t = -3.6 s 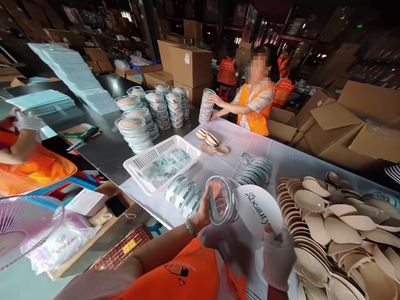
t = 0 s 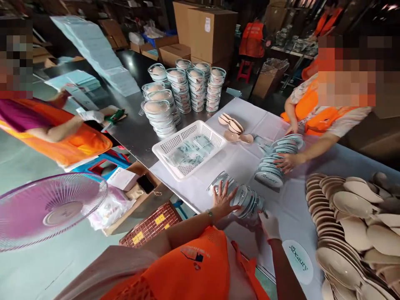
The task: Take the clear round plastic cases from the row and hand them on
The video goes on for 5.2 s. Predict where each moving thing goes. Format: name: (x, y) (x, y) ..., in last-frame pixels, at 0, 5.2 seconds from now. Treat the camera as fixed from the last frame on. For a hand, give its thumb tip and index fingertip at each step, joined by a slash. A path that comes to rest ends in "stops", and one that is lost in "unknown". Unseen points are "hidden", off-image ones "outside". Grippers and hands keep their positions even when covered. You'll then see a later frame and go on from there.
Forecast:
left hand: (242, 207)/(238, 188) (252, 188)/(263, 193)
right hand: (259, 210)/(258, 215) (276, 241)/(276, 226)

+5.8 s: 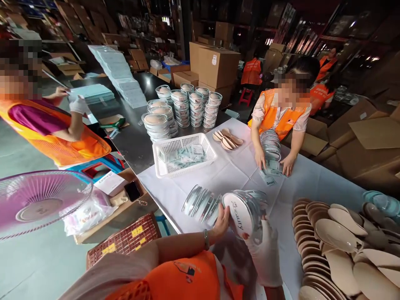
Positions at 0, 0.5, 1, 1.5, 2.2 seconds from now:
clear round plastic case: (240, 214) (255, 195) (259, 190) stops
clear round plastic case: (213, 211) (213, 211) (217, 207) (232, 228) (215, 247)
right hand: (248, 229)/(257, 218) (263, 201)/(261, 197) (224, 208)/(224, 210) (253, 238)/(253, 226) (234, 268)/(241, 263)

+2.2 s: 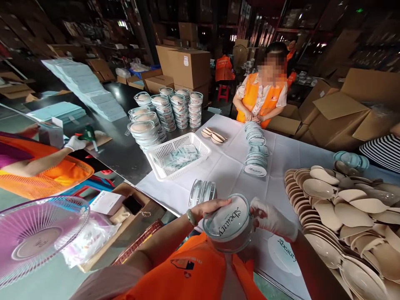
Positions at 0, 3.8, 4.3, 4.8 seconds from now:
clear round plastic case: hidden (253, 186) (255, 177) (255, 177)
clear round plastic case: hidden (211, 192) (208, 184) (221, 185)
left hand: (232, 200)/(234, 212) (233, 194)/(232, 192) (202, 192)/(199, 181) (206, 191)/(201, 180)
right hand: (249, 221)/(253, 218) (264, 184)/(260, 182) (209, 190)/(215, 181) (229, 187)/(229, 189)

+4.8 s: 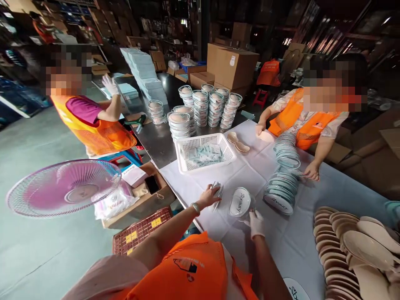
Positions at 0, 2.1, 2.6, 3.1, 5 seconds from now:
clear round plastic case: (240, 203) (277, 238) (264, 210) (280, 210) (276, 213)
clear round plastic case: (214, 193) (214, 193) (214, 193) (214, 193) (226, 208)
left hand: (221, 201)/(219, 187) (264, 205)/(269, 208) (251, 192)/(254, 194) (256, 212)/(251, 212) (226, 194)/(233, 202)

